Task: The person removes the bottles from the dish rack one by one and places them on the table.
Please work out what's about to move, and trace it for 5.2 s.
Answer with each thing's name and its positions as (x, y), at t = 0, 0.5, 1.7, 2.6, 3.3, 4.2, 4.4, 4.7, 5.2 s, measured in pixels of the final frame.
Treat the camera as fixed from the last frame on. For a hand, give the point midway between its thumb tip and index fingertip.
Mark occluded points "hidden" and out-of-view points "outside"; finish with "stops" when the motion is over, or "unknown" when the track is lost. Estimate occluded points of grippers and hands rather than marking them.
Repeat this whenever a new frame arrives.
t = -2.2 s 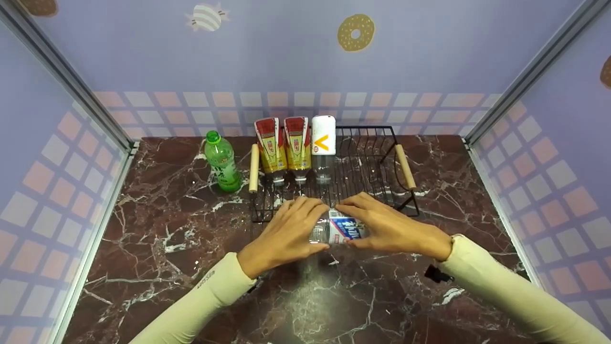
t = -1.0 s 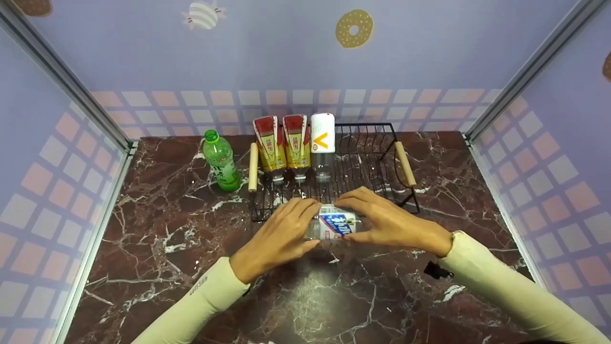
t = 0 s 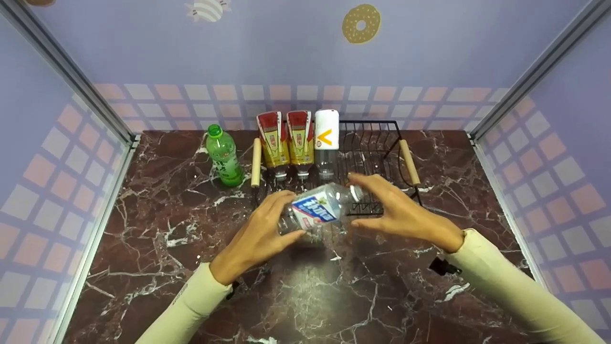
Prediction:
clear bottle with blue label: (316, 208) (278, 196) (213, 190) (204, 186) (199, 181) stops
left hand: (296, 212) (266, 203) (218, 197) (209, 190) (203, 184) (195, 200) (199, 203) (214, 202) (245, 195)
right hand: (348, 197) (350, 194) (356, 188) (357, 185) (356, 184) (361, 179) (360, 178) (360, 177) (357, 171)

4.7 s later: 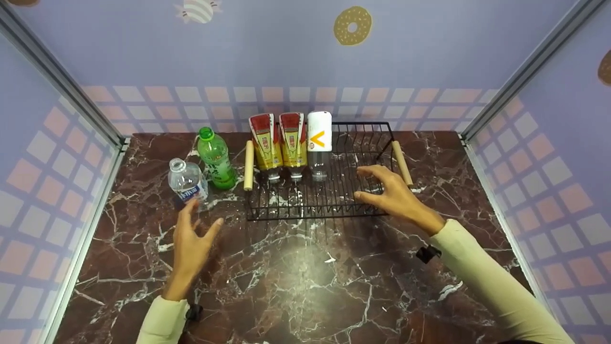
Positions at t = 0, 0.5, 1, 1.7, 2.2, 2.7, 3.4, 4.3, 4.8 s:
left hand: (206, 206) (238, 198) (250, 193) (254, 192) stops
right hand: (353, 179) (350, 173) (350, 170) (349, 168) (346, 163) (345, 158) (337, 154) (328, 147) (323, 143)

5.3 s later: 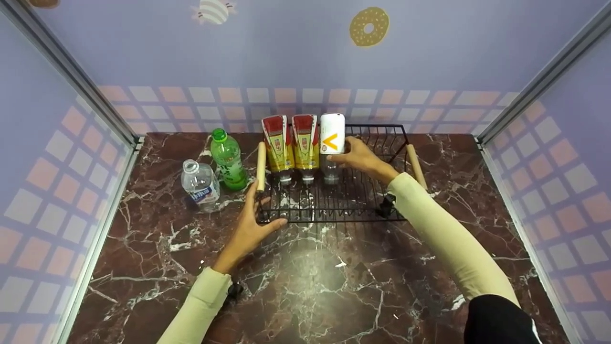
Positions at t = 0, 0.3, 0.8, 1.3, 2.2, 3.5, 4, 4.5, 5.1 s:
clear bottle with white and orange label: (332, 146) (335, 145) (352, 145) (368, 148) (379, 163) (372, 173) (365, 177) (358, 182) (349, 196)
left hand: (268, 196) (267, 196) (268, 196) (268, 196) (268, 195) (286, 191) (304, 189) (315, 187) (322, 187)
right hand: (329, 149) (332, 147) (348, 147) (365, 150) (377, 164) (371, 174) (366, 179) (361, 184) (355, 193)

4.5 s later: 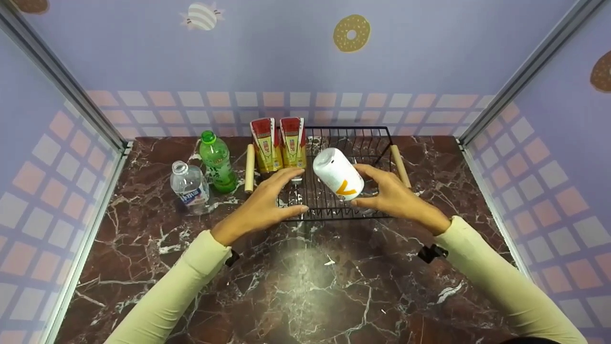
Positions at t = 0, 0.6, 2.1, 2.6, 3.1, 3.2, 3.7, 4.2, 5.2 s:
clear bottle with white and orange label: (344, 180) (335, 193) (325, 205) (319, 203) (310, 200) (308, 200) (267, 200) (226, 208) (189, 223)
left hand: (302, 186) (309, 185) (319, 207) (306, 202) (303, 203) (303, 203) (269, 204) (228, 206) (193, 222)
right hand: (347, 182) (341, 191) (331, 201) (338, 195) (344, 186) stops

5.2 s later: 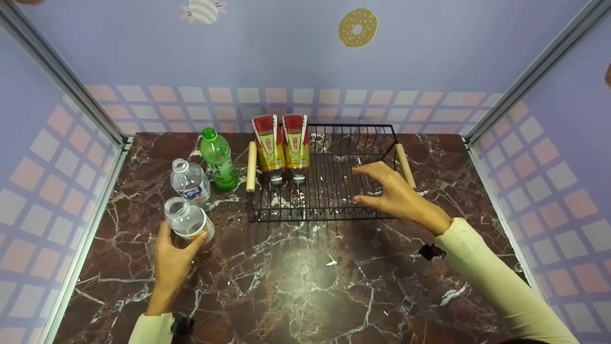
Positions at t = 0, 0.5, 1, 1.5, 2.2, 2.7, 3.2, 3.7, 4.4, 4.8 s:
left hand: (194, 220) (189, 220) (189, 219) (183, 223) (203, 243) (225, 232) (238, 217) (250, 203) (259, 194) (260, 191)

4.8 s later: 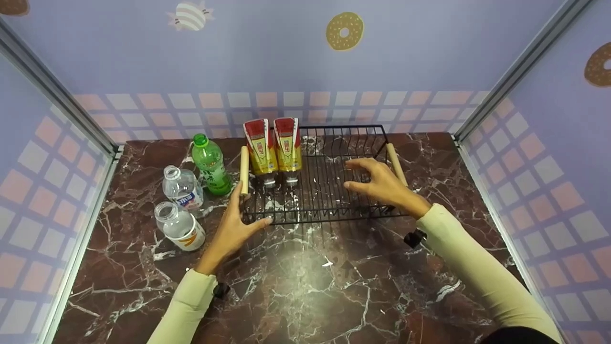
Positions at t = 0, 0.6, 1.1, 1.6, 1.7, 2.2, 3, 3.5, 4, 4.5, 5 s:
bottle with red and yellow label: (287, 150) (287, 150) (287, 150) (287, 150) (287, 150) (287, 150) (287, 150) (287, 150) (287, 150) (288, 149) (303, 141)
right hand: (342, 171) (337, 167) (334, 165) (329, 161) (328, 160) (324, 156) (310, 151) (299, 150) (289, 153) (287, 154) (304, 148)

